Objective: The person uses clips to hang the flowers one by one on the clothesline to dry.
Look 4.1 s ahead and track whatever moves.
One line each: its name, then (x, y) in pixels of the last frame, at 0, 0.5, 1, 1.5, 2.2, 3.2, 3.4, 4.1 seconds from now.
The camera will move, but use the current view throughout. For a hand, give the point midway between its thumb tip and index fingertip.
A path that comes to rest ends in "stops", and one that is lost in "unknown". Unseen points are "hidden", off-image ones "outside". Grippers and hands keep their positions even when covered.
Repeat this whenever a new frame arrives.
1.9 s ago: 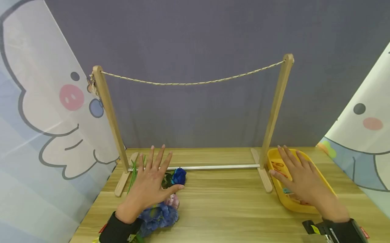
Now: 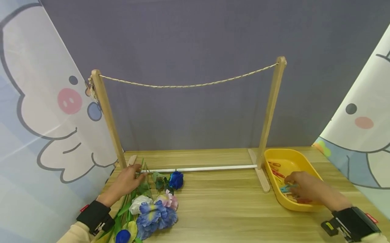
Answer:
blue iris flower: (156, 217) (156, 217) (156, 216) (154, 221) (154, 219) (152, 211) (151, 210) (131, 193)
dark blue rose: (176, 180) (175, 183) (175, 183) (177, 183) (176, 178) (183, 180) stops
light blue clothespin: (286, 189) (287, 188) (286, 188) (285, 185) (283, 179) (282, 171) (280, 168) (269, 155)
left hand: (141, 175) (142, 182) (143, 189) (142, 188) (140, 183) (144, 166) (144, 164) (132, 143)
right hand: (292, 191) (293, 195) (292, 196) (291, 188) (289, 182) (289, 175) (288, 172) (278, 157)

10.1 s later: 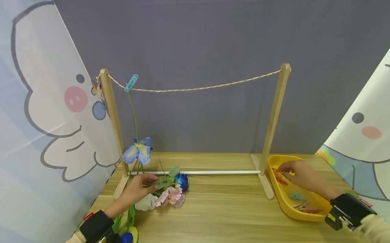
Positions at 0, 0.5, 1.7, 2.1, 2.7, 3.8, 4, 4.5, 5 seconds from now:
pink iris flower: (171, 196) (171, 196) (167, 209) (168, 209) (166, 213) (182, 190) (182, 188) (179, 170) (173, 163)
dark blue rose: (182, 182) (182, 182) (185, 198) (186, 198) (185, 203) (196, 177) (195, 175) (192, 168) (180, 209)
red clothespin: (282, 181) (281, 180) (283, 182) (283, 181) (282, 182) (283, 169) (281, 167) (268, 161) (244, 138)
left hand: (155, 187) (155, 190) (161, 188) (170, 184) (178, 190) (181, 166) (180, 163) (175, 156) (164, 143)
right hand: (284, 176) (282, 186) (294, 192) (286, 188) (288, 189) (291, 174) (288, 170) (273, 164) (250, 140)

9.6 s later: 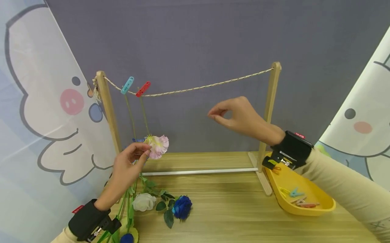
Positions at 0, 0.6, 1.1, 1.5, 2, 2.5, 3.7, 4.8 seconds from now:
white rose: (144, 202) (144, 202) (144, 202) (144, 202) (150, 202) (150, 208) (151, 205) (155, 197)
dark blue rose: (182, 207) (182, 207) (182, 207) (182, 207) (182, 207) (185, 210) (190, 214) (190, 217)
orange clothespin: (277, 169) (277, 169) (277, 169) (277, 169) (277, 168) (276, 168) (277, 167) (286, 140)
left hand: (146, 152) (154, 178) (143, 192) (145, 198) (149, 196) (150, 199) (158, 190) (139, 176)
right hand: (210, 116) (274, 135) (297, 153) (289, 164) (286, 170) (279, 172) (282, 173) (290, 142)

